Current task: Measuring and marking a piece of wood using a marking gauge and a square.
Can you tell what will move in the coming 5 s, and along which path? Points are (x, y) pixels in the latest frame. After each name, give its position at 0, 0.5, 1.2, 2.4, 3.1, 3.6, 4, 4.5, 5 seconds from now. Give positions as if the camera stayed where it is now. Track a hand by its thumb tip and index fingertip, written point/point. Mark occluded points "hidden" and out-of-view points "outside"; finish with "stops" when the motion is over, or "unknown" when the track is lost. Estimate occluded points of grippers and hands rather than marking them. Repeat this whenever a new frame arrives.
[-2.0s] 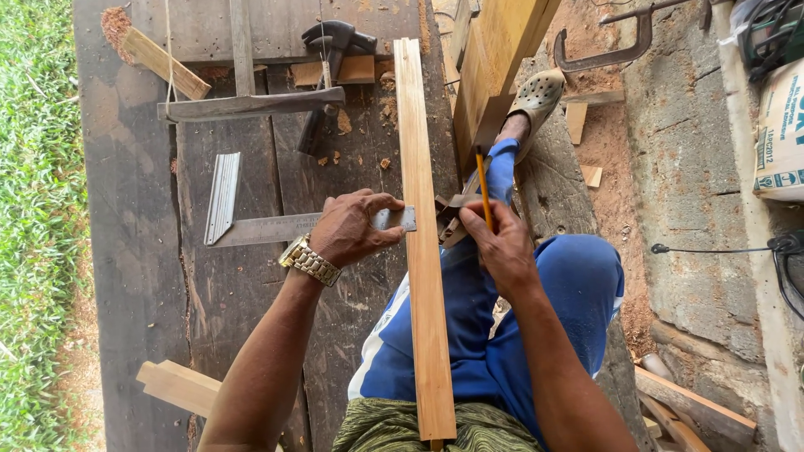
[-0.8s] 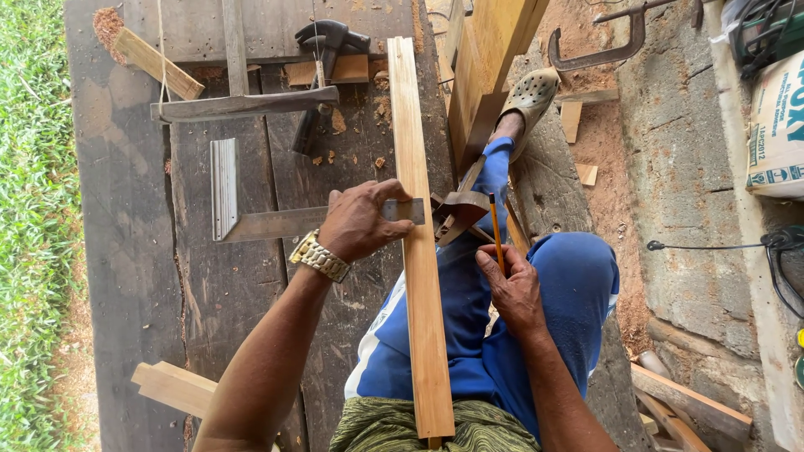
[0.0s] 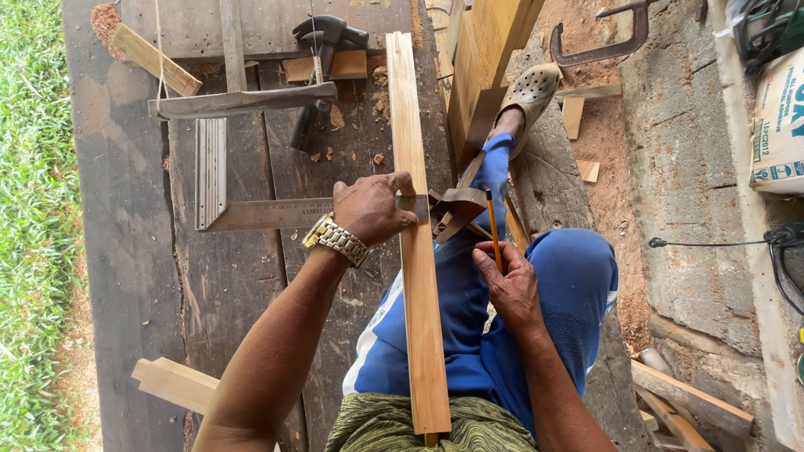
yellow pencil: (494, 231) (496, 231) (451, 216) stops
right hand: (476, 253)/(480, 250) (477, 252)/(478, 248) (431, 244)/(432, 220) stops

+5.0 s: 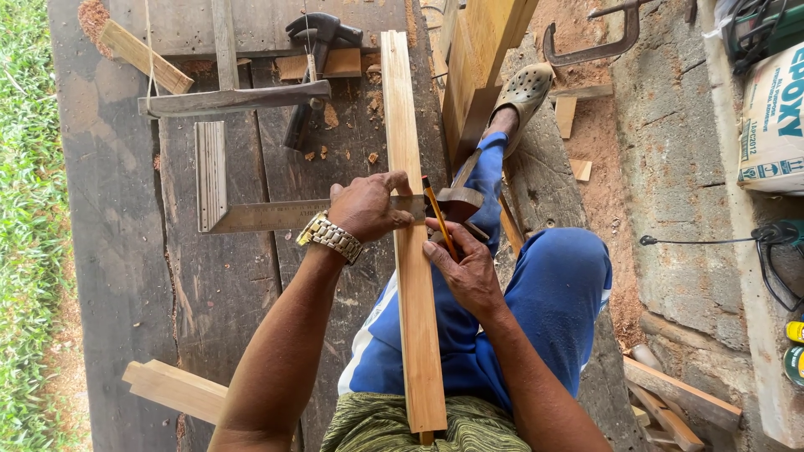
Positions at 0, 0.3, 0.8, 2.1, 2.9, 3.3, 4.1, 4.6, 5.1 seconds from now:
metal try square: (265, 216) (264, 209) (246, 216) (243, 218) (242, 219) (243, 219) (255, 235) (272, 265) (272, 248)
yellow pencil: (441, 220) (441, 220) (441, 219) (443, 219) (442, 219) (442, 218) (449, 237) stops
left hand: (412, 222)/(407, 196) (414, 224)/(405, 204) (394, 223)/(387, 198) (395, 225)/(392, 201) (395, 225)/(390, 202) (394, 224)/(390, 203) (397, 225)/(390, 205) (397, 226)/(387, 202) (389, 226)/(391, 192)
right hand: (426, 247)/(428, 222) (426, 247)/(428, 222) (426, 247)/(427, 222) (427, 246)/(428, 222) (427, 247)/(428, 221) (427, 246)/(428, 222) (449, 259)/(445, 252) stops

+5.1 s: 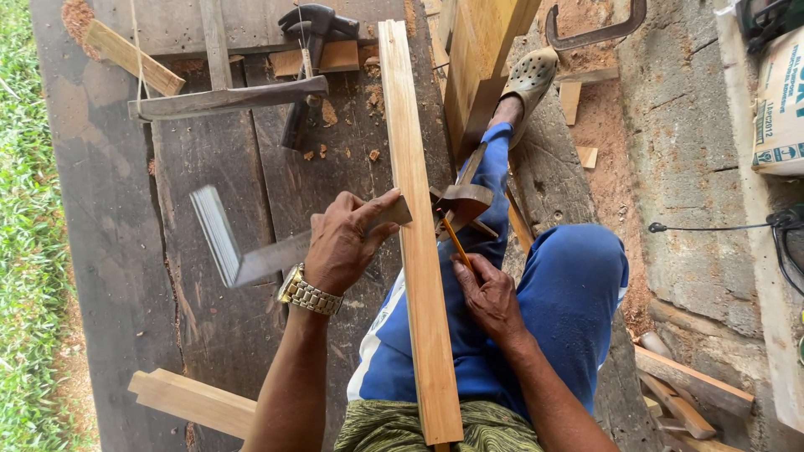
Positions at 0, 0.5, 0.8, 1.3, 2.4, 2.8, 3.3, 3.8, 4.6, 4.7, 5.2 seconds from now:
metal try square: (273, 257) (260, 231) (255, 226) stops
left hand: (394, 229)/(395, 194) (400, 227)/(412, 191) stops

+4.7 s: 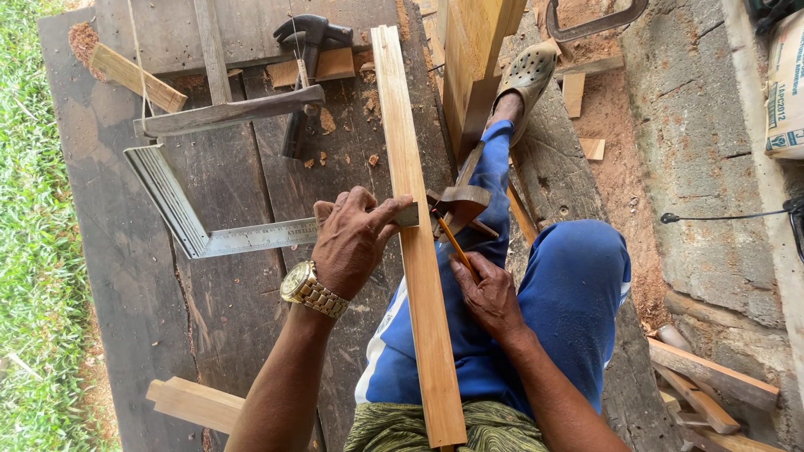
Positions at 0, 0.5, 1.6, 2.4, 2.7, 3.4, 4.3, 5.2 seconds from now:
yellow pencil: (454, 242) (454, 241) (468, 233) (468, 229) (469, 228) (463, 230) (463, 233) (509, 234)
right hand: (455, 264)/(455, 258) (454, 264)/(455, 258) (467, 259)/(460, 268) (466, 258)/(458, 264) (466, 256)/(458, 264) (462, 259)/(457, 266) (456, 264)/(459, 269) (481, 254)/(475, 248)

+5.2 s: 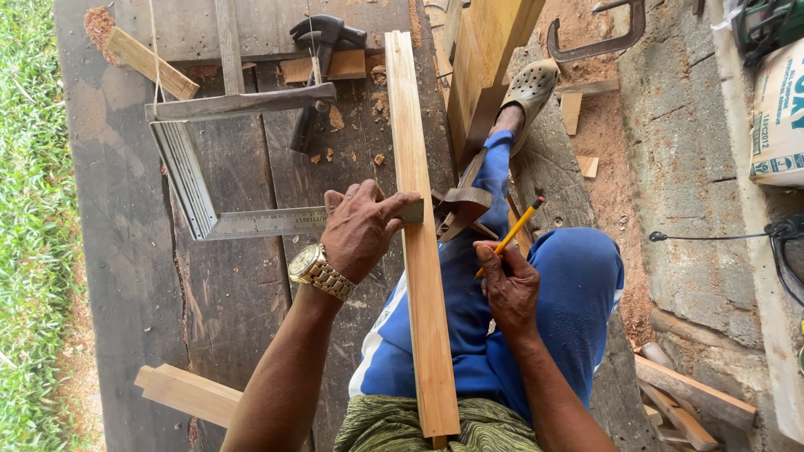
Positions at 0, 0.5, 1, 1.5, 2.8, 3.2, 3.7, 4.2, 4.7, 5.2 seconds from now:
yellow pencil: (511, 235) (516, 254) (493, 251) (480, 252) (478, 250) (478, 250) (479, 248) (474, 233) (458, 203) (454, 185)
right hand: (483, 252)/(477, 246) (475, 250)/(473, 241) (453, 242)/(454, 228) (443, 241)/(446, 227) (442, 239)/(444, 227) (442, 239)/(444, 227) (441, 239)/(444, 226) (437, 230)/(438, 224) (427, 219)/(432, 214) (424, 212)/(433, 208)

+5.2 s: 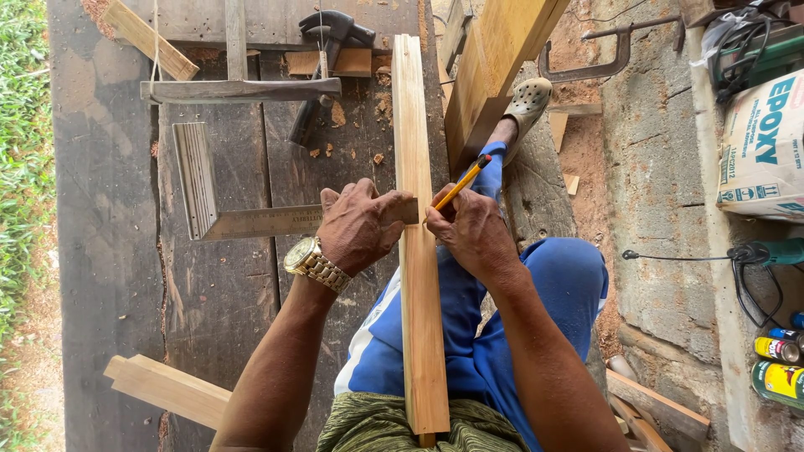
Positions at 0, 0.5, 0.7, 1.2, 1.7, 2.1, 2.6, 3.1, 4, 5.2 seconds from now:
yellow pencil: (459, 187) (462, 192) (464, 193) (468, 194) (469, 197) (469, 198) (470, 197) (470, 196) (470, 198) (464, 206)

